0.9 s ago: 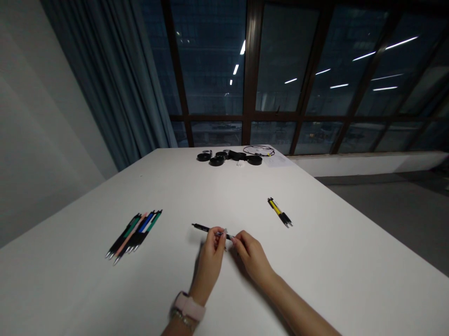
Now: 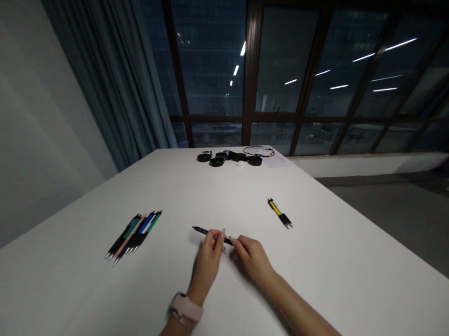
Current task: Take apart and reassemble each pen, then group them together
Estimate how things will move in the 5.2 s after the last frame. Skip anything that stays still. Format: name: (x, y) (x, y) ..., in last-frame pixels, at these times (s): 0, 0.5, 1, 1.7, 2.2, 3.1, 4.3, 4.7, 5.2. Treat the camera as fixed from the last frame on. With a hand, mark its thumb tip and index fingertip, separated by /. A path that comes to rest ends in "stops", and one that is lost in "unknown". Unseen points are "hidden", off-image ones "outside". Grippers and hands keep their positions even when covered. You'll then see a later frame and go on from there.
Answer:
right hand: (233, 239)/(235, 256) (232, 246)/(235, 249) (232, 241)/(237, 257) (233, 244)/(233, 245) (232, 244)/(233, 257) (232, 243)/(233, 254) (233, 235)/(233, 258) (232, 241)/(234, 255) (233, 242)/(234, 253)

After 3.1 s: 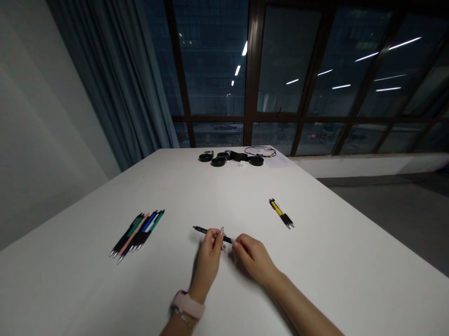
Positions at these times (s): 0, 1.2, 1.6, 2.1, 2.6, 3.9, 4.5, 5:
left hand: (223, 231)/(222, 237) (224, 234)/(223, 238) (224, 234)/(223, 238) (226, 233)/(223, 239) (225, 234)/(224, 240) (226, 234)/(224, 241) (226, 233)/(223, 240) (229, 238)/(226, 226)
right hand: (234, 243)/(235, 254) (235, 235)/(235, 257) (234, 240)/(236, 254) (235, 241)/(236, 252) (238, 231)/(238, 260) (237, 231)/(238, 259) (236, 239)/(237, 253) (244, 225)/(244, 247)

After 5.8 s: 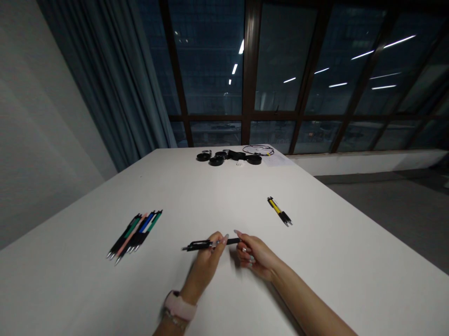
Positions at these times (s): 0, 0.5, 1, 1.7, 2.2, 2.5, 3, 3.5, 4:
left hand: (225, 237)/(220, 252) (224, 232)/(218, 253) (220, 229)/(215, 255) (222, 230)/(215, 254) stops
right hand: (236, 229)/(246, 250) (236, 230)/(239, 246) (234, 234)/(235, 245) (238, 229)/(240, 256) (236, 230)/(239, 255) (235, 232)/(235, 245) (232, 237)/(234, 241) (233, 235)/(238, 251) (235, 233)/(238, 249)

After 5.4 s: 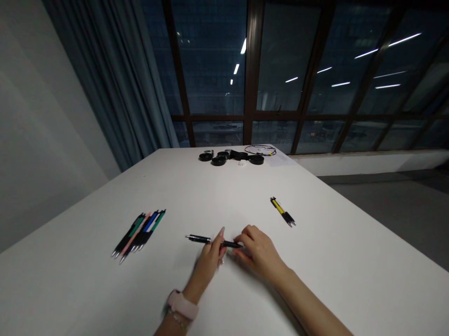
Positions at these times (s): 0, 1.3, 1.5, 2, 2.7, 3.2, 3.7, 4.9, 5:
black pen: (215, 242) (287, 208) stops
right hand: (236, 249)/(235, 244) (297, 214)/(298, 217) (297, 215)/(300, 215) (297, 216)/(299, 219) (293, 210)/(293, 213) (254, 218)/(260, 230) (244, 227)/(251, 240) stops

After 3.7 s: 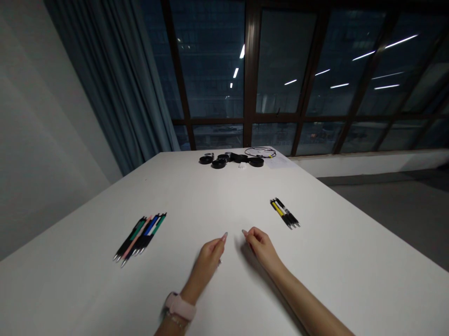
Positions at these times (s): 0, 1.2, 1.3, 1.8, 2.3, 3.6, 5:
green pen with black grip: (155, 230) (155, 230) (155, 230) (155, 230) (155, 230) (168, 233) (236, 247)
left hand: (227, 235)/(218, 253) (227, 235)/(218, 253) (226, 236)/(218, 253) (225, 234)/(217, 253) (160, 236)/(153, 231) (169, 234)/(163, 238) (229, 245)/(225, 258)

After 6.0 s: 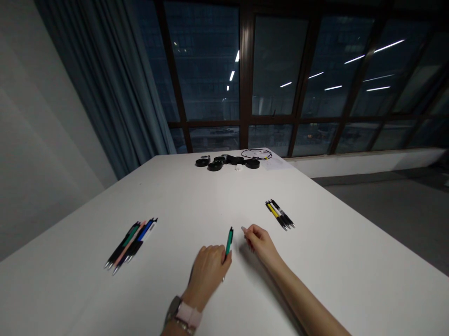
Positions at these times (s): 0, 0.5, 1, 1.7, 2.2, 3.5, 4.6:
green pen with black grip: (227, 252) (221, 235) (221, 234) (218, 235) stops
left hand: (227, 251)/(225, 265) (224, 234)/(227, 247) (226, 237)/(230, 238) (226, 237)/(227, 244) (225, 237)/(225, 245) (226, 237)/(228, 230) (224, 237)/(226, 240)
right hand: (242, 227)/(249, 239) (231, 238)/(236, 255) (234, 237)/(237, 259) (233, 239)/(237, 260) (231, 241)/(236, 261) (233, 241)/(239, 260) (228, 249)/(235, 266)

